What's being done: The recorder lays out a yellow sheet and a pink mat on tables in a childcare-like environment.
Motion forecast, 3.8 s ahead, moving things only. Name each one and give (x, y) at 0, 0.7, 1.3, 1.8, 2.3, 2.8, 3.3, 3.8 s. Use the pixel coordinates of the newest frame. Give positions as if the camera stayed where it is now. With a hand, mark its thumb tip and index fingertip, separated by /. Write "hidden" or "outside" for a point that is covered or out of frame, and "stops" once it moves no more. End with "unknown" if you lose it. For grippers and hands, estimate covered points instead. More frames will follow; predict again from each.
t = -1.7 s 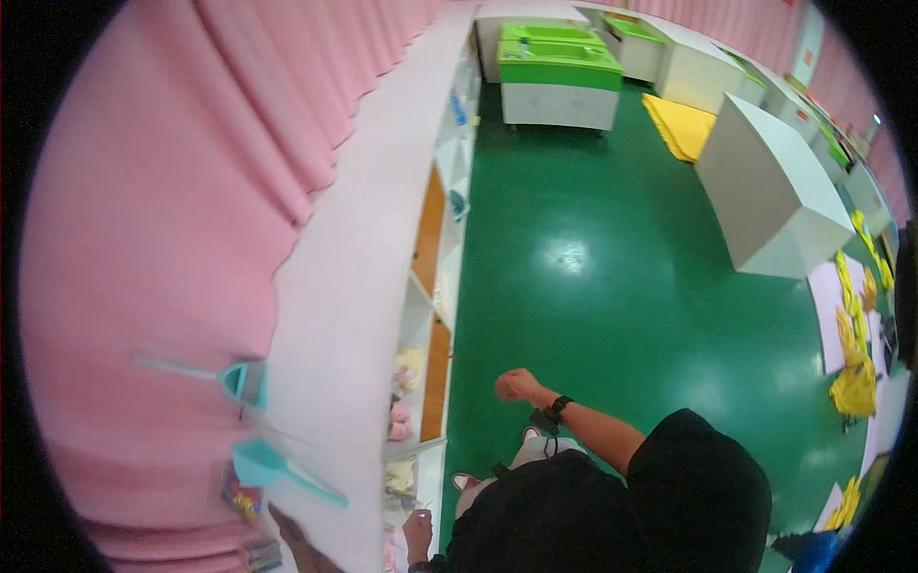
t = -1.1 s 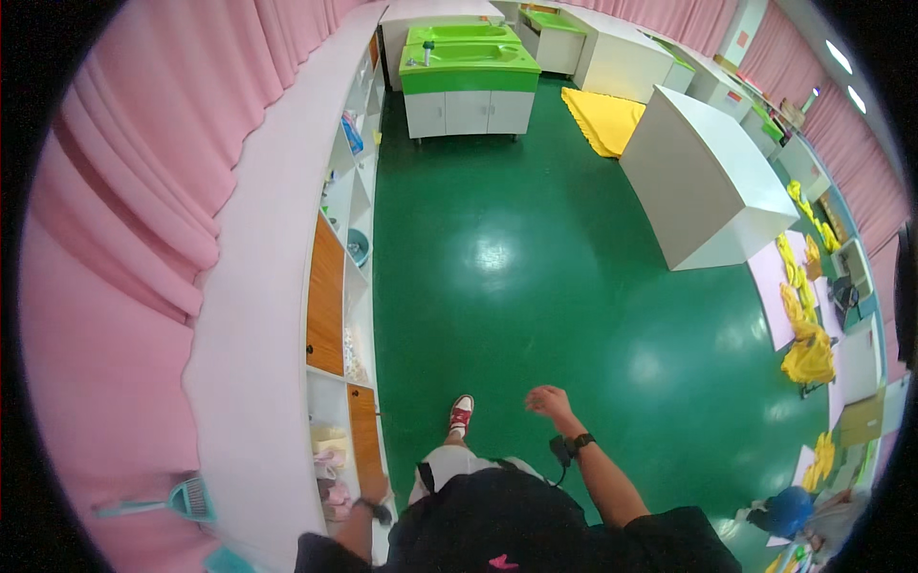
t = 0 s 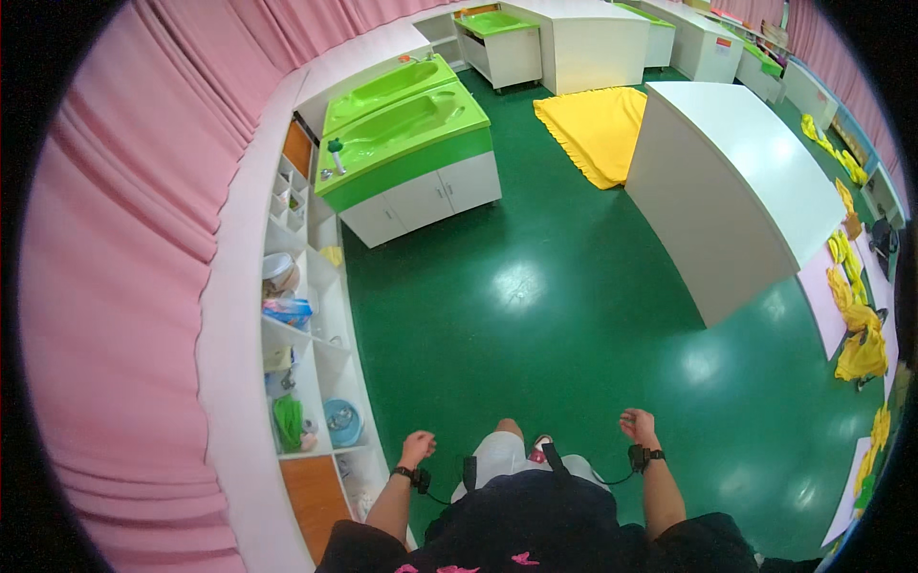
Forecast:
yellow ruffled sheet: (595, 132) (595, 132) (595, 132) (595, 132) (595, 132) (604, 153) (613, 103) (586, 52)
pink foam mat: hidden hidden (674, 117) (674, 117) (665, 105) (653, 93) (641, 79) hidden
left hand: (429, 435)/(432, 439) (468, 240)/(469, 246) (510, 153)/(510, 159) (549, 115)/(547, 120) (592, 140)/(587, 147) (594, 160)/(590, 169) (605, 103)/(605, 108) (566, 25)/(567, 31)
right hand: (633, 411)/(628, 411) (669, 307)/(664, 311) (655, 143)/(652, 146) (660, 85)/(662, 86) (664, 94)/(673, 93) (658, 120)/(666, 117) (661, 92)/(670, 91) (634, 52)/(628, 57)

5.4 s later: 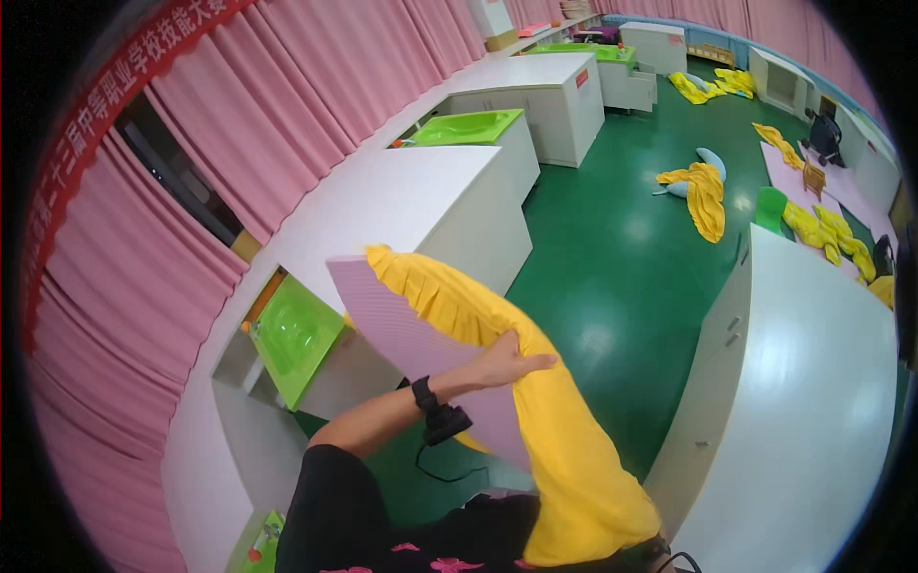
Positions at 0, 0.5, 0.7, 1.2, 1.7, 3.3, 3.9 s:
yellow ruffled sheet: (559, 415) (542, 289) (486, 241) (366, 217) (380, 199) (407, 135) (401, 124)
pink foam mat: (430, 351) (467, 220) (440, 180) (293, 109) (328, 139) (364, 129) (363, 132)
left hand: (547, 361)/(519, 368) (546, 258)/(532, 260) (435, 201)/(445, 203) (293, 230)/(295, 224) (340, 326)/(340, 329) (357, 341)/(355, 347) (383, 340)/(390, 342)

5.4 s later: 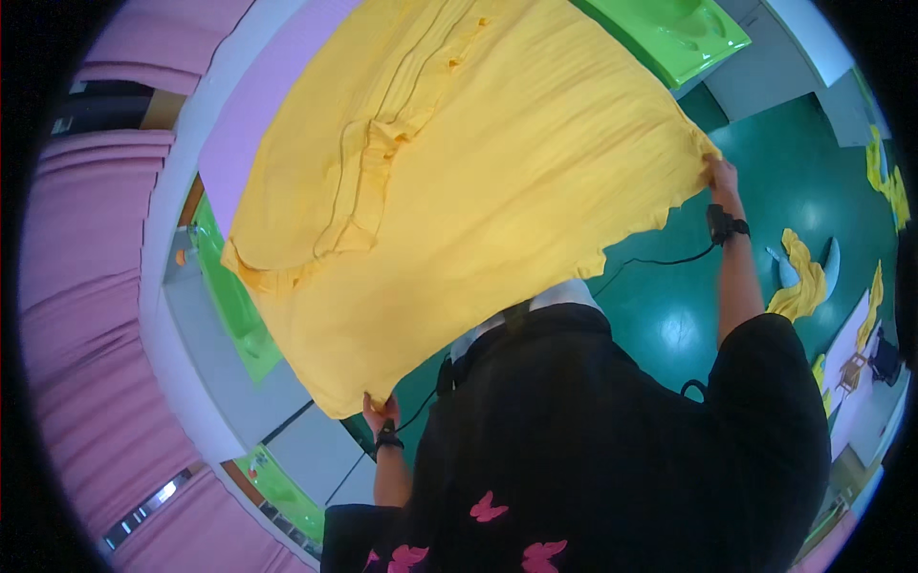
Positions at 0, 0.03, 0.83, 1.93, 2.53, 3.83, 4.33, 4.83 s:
yellow ruffled sheet: (459, 186) (459, 185) (466, 197) (433, 226) (406, 186) (382, 231) (408, 258) (393, 248)
pink foam mat: (258, 107) (258, 110) (247, 124) (218, 194) (246, 96) (296, 45) (411, 25) (399, 21)
left hand: (365, 393)/(372, 385) (366, 390)/(373, 383) (370, 404)/(376, 395) (401, 405)/(404, 408) (357, 394)/(357, 397) (419, 353)/(394, 334) (381, 364)/(358, 349) (410, 370)/(379, 357)
right hand: (704, 152)/(703, 157) (708, 154)/(707, 158) (705, 148)/(691, 150) (667, 203)/(668, 197) (660, 135)/(686, 125) (534, 280)/(539, 278) (550, 292)/(548, 292) (548, 253)/(550, 261)

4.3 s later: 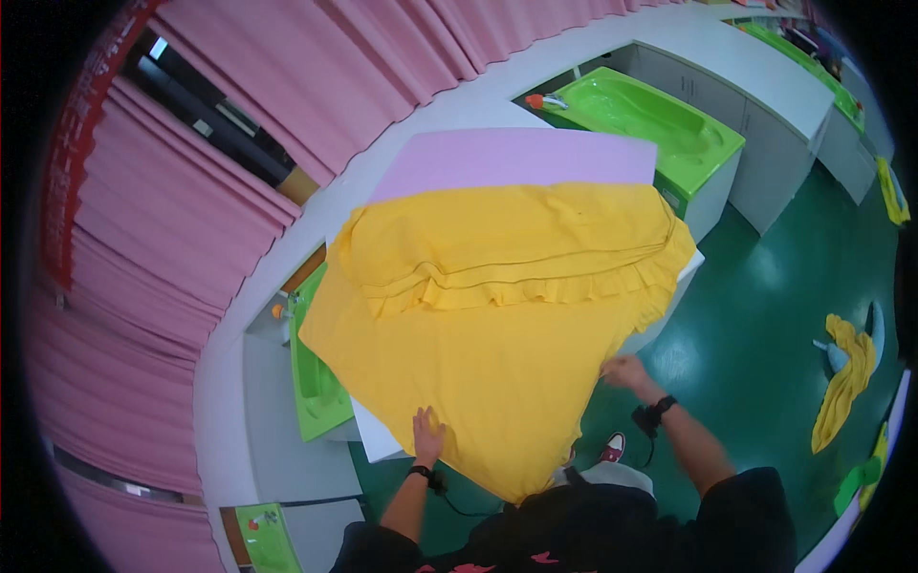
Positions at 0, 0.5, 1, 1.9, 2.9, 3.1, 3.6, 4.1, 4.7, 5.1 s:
yellow ruffled sheet: (495, 329) (485, 319) (439, 324) (429, 329) (495, 282) (504, 281) (508, 285) (507, 285) (474, 287) (448, 322)
pink foam mat: (516, 159) (508, 155) (468, 174) (485, 196) (478, 140) (493, 141) (487, 142) (485, 142) (469, 144) (481, 172)
left hand: (446, 426)/(429, 407) (472, 433)/(448, 414) (399, 415)/(391, 394) (380, 468)/(391, 468) (415, 464)/(404, 466) (414, 477)/(412, 467) (410, 464)/(400, 464) (412, 464)/(399, 463) (411, 456)/(391, 457) (385, 455)/(369, 454)
right hand: (606, 366)/(604, 370) (604, 335)/(607, 343) (544, 379)/(546, 384) (558, 326)/(556, 309) (663, 231)/(668, 227) (681, 229)/(685, 230) (678, 235)/(678, 241) (696, 243)/(700, 237) (656, 249)/(679, 254) (689, 329)/(707, 341)

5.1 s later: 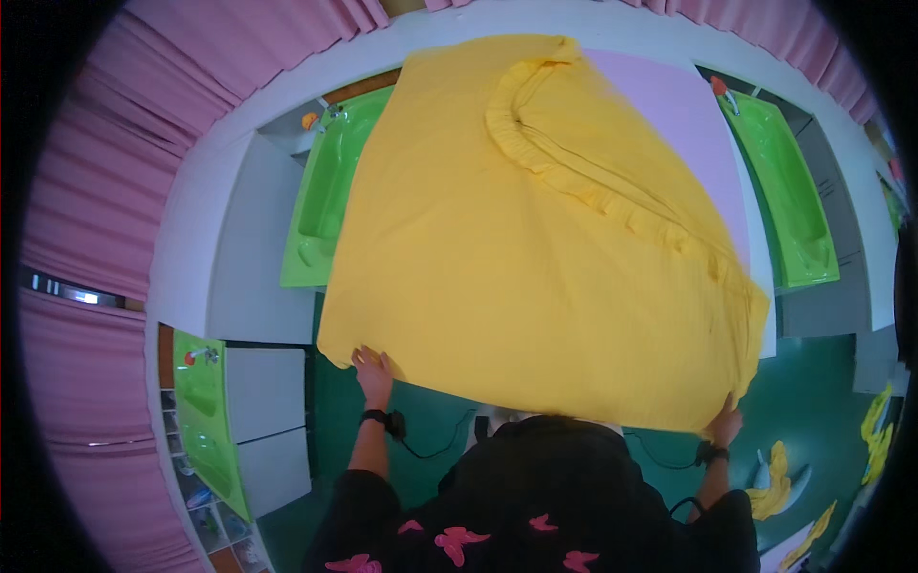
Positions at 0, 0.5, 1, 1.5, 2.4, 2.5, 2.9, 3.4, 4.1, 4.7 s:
yellow ruffled sheet: (538, 244) (536, 231) (519, 224) (516, 218) (482, 200) (474, 204) (470, 205) (482, 230) (454, 233) (551, 220)
pink foam mat: (681, 129) (747, 209) (723, 207) (725, 220) (666, 268) (655, 296) (627, 306) (699, 295) (712, 295) (712, 295)
left hand: (383, 356)/(364, 347) (419, 291)/(410, 276) (464, 374)/(463, 374) (477, 399)/(471, 401) (378, 393)/(383, 395) (348, 391)/(340, 394) (445, 300)/(419, 286) (525, 419)/(547, 406) (443, 386)/(443, 374) (440, 366)/(425, 357)
right hand: (729, 396)/(728, 411) (671, 453)/(667, 457) (680, 339)/(686, 348) (633, 344)/(634, 345) (631, 347)/(631, 339) (617, 399)/(608, 403) (650, 377)/(643, 379) (638, 370)/(641, 367) (596, 303)/(604, 290) (706, 405)/(707, 401)

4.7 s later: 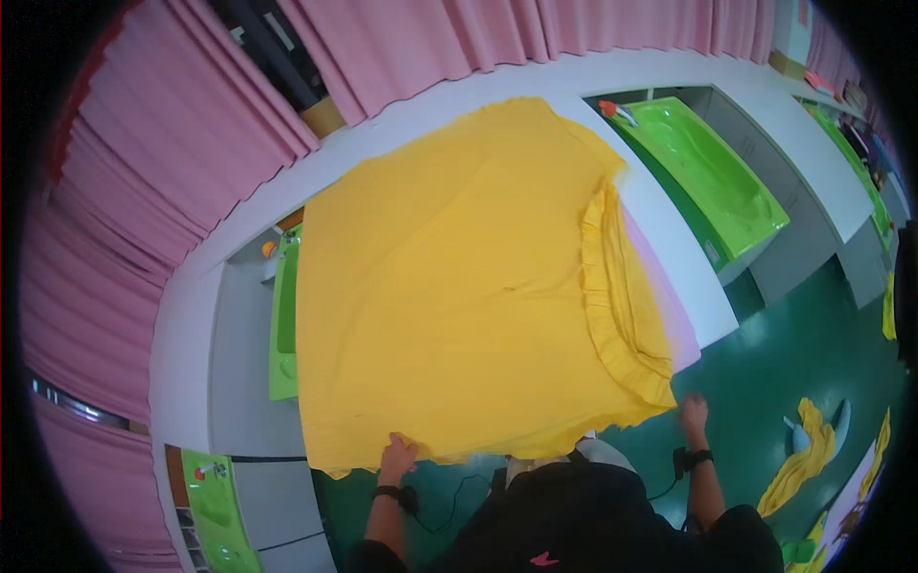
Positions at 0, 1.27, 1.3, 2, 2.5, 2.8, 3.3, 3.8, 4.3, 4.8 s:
yellow ruffled sheet: (473, 294) (499, 290) (501, 291) (504, 297) (501, 297) (502, 292) (483, 295) (457, 298) (461, 299) (468, 295)
left hand: (415, 444)/(402, 440) (412, 441)/(398, 446) (411, 442)/(397, 447) (414, 441)/(401, 446) (394, 464)/(383, 462) (385, 460)/(396, 455) (385, 455)/(398, 450) (402, 470)/(407, 472) (380, 470)/(391, 466) (377, 461)/(393, 461)
right hand: (686, 400)/(687, 397) (690, 336)/(696, 335) (694, 337)/(699, 337) (691, 358)/(699, 350) (696, 362)/(687, 362) (700, 360)/(685, 358) (701, 367)/(696, 371) (695, 357)/(692, 363) (672, 363)/(670, 371) (696, 356)/(694, 366)

